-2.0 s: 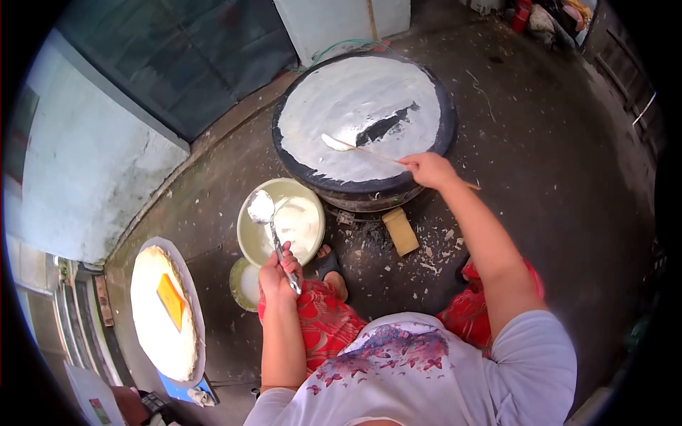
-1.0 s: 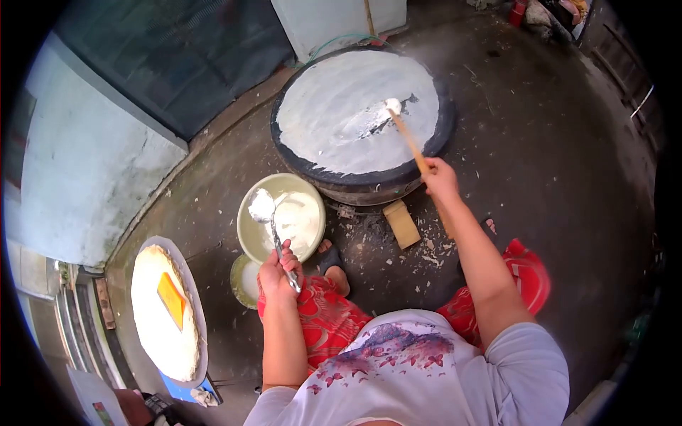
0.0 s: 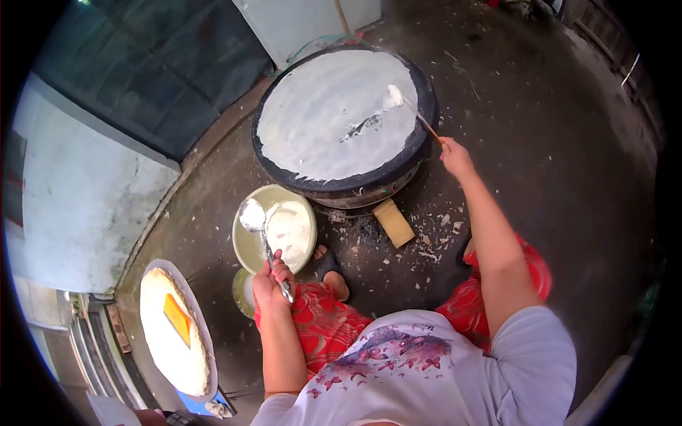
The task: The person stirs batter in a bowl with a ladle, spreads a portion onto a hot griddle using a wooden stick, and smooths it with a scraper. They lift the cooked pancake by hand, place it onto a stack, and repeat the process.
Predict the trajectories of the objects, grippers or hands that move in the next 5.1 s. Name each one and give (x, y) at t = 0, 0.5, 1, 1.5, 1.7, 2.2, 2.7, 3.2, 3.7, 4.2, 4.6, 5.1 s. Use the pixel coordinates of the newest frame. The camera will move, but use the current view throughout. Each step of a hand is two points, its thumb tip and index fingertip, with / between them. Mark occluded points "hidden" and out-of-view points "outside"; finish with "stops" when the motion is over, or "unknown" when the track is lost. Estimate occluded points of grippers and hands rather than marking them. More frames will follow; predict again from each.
long wooden spreading stick: (430, 129) (411, 153) (409, 169) (387, 184) (376, 185) (393, 186) (329, 234) (342, 251) (375, 184) (344, 154) (324, 124) (328, 109)
metal ladle: (266, 244) (270, 235) (287, 222) (320, 192) (324, 183) (311, 182) (222, 223) (268, 259) (286, 253) stops
left hand: (265, 260)/(277, 251) (270, 256)/(283, 249) (283, 256)/(300, 250) (320, 218)/(330, 221) (328, 209)/(335, 211) (299, 203)/(317, 194) (212, 256)/(226, 247) (261, 269)/(268, 266) (239, 250)/(244, 247) (287, 191)/(295, 184) (306, 190)/(314, 183) (314, 187)/(322, 179)
right hand: (442, 148)/(440, 142) (430, 164)/(425, 158) (425, 181)/(419, 173) (402, 205)/(398, 195) (392, 208)/(389, 195) (401, 196)/(399, 184) (343, 237)/(338, 244) (373, 261)/(372, 253) (392, 238)/(392, 206) (368, 180)/(367, 163) (341, 140)/(342, 128) (348, 125)/(345, 117)

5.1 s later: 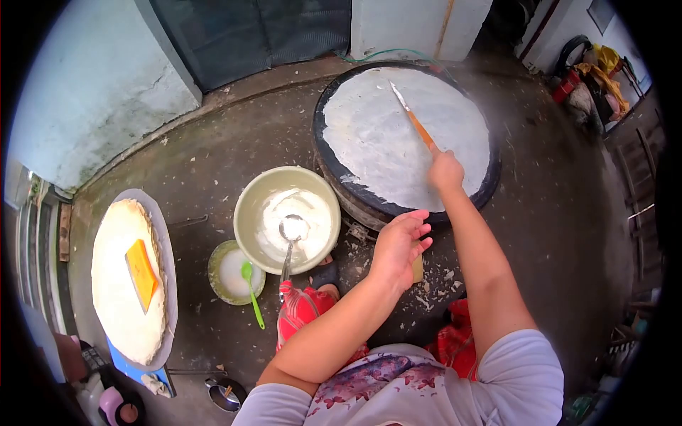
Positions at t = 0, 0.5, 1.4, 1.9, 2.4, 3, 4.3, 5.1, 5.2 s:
long wooden spreading stick: (422, 132) (390, 144) (399, 104) (409, 113) (396, 156) (465, 187) (489, 211) (481, 212) (480, 217)
right hand: (434, 159)/(432, 148) (414, 164)/(408, 155) (411, 127)/(408, 115) (419, 129)/(413, 122) (421, 180)/(410, 171) (473, 220)/(468, 209) (490, 236)/(487, 226) (476, 241)/(480, 228) (479, 246)/(481, 235)

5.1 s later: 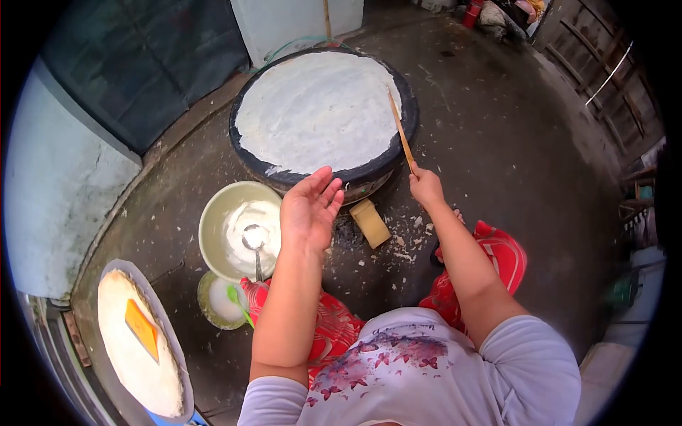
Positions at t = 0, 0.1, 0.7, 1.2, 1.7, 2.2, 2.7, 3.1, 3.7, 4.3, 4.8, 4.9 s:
long wooden spreading stick: (406, 147) (406, 152) (403, 159) (417, 168) (365, 162) (323, 147) (316, 119) (318, 138) (345, 142) (349, 145) (306, 161) (303, 158)
right hand: (413, 175)/(413, 162) (417, 178)/(416, 167) (411, 200)/(411, 185) (426, 198)/(423, 187) (388, 188)/(380, 179) (343, 169)/(339, 158) (335, 138)/(330, 131) (343, 155)/(337, 148) (368, 164)/(361, 158) (378, 165)/(369, 158) (334, 187)/(328, 186) (328, 178)/(321, 180)

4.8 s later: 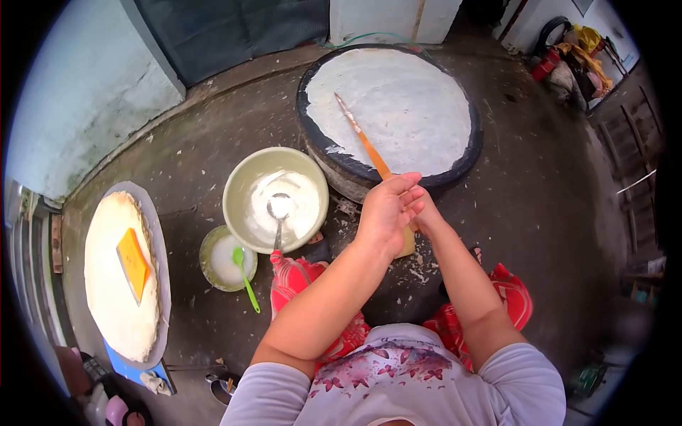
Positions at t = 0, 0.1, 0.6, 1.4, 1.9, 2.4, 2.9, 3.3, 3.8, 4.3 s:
long wooden spreading stick: (373, 153) (370, 150) (362, 154) (420, 157) (321, 199) (307, 207) (301, 198) stops
orange scraper with metal blade: (133, 264) (133, 264) (133, 264) (133, 264) (133, 264) (133, 264) (128, 259) (117, 244) (352, 247) (487, 143)
left hand: (408, 178)/(415, 176) (407, 178)/(414, 176) (408, 180)/(415, 177) (404, 177)/(411, 175) (401, 177)/(407, 174) (341, 155)/(347, 146) (148, 261)/(142, 259) (116, 267)/(118, 269) (311, 279)/(327, 247) (315, 274)/(293, 250)
right hand: (397, 189)/(391, 186) (393, 179)/(385, 178) (388, 189)/(381, 183) (440, 186)/(431, 176) (359, 211)/(350, 205) (361, 275)/(360, 263) (393, 290)/(391, 284) (385, 281)/(383, 274) (385, 239)/(387, 212) (497, 143)/(509, 138)

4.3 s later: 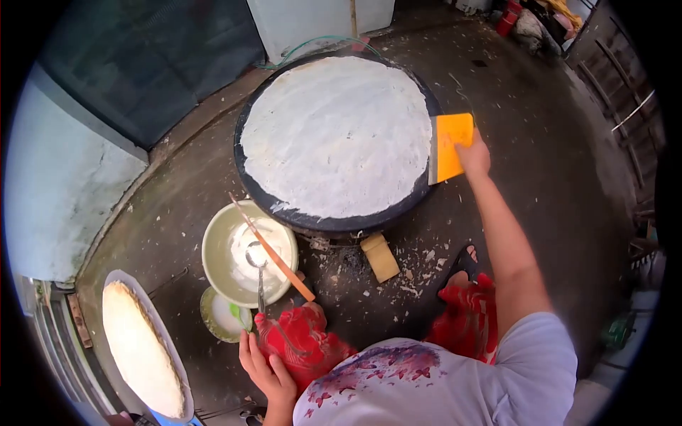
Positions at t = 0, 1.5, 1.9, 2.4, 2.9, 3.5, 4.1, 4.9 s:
orange scraper with metal blade: (451, 147) (223, 127) (314, 243) (460, 142) (326, 292) (260, 225) (344, 289) (359, 286)
large thin white pancake: (337, 136) (337, 136) (337, 136) (337, 136) (337, 136) (337, 136) (331, 137) (349, 95)
left hand: (271, 356)/(248, 338) (253, 270)/(244, 261) (257, 317)/(246, 302) (271, 350)/(261, 333) (277, 356)/(266, 341) (281, 353)/(270, 338) (304, 235)/(300, 210) (329, 107)/(330, 102)
right hand: (464, 143)/(477, 131) (236, 114)/(219, 114) (322, 279)/(318, 276) (464, 145)/(474, 141) (350, 286)/(357, 269) (297, 222)/(287, 215) (373, 293)/(369, 279) (381, 293)/(373, 283)

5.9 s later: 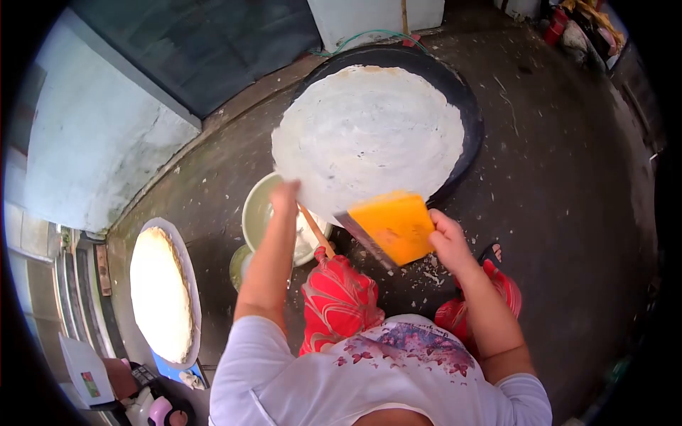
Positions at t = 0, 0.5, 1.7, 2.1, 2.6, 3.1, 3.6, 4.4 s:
long wooden spreading stick: (311, 223) (311, 223) (311, 223) (311, 223) (311, 223) (311, 223) (300, 212) (306, 206)
orange scraper with metal blade: (388, 229) (333, 175) (225, 268) (319, 184) (171, 262) (166, 281) (161, 283) (161, 283)
large thin white pancake: (368, 138) (205, 131) (162, 297) (166, 296) (161, 299) stops
left hand: (296, 178)/(295, 179) (115, 162)/(117, 152) (171, 358)/(166, 352) (172, 358)/(170, 353) (186, 298)/(183, 289) (172, 298)/(170, 297) (196, 276)/(184, 271) (193, 263)/(179, 263)
right hand: (428, 233)/(419, 222) (327, 118)/(347, 72) (199, 232)/(177, 217) (306, 159)/(311, 153) (185, 258)/(186, 248) (324, 235)/(326, 233) (322, 254)/(335, 240) (337, 249)/(338, 248)

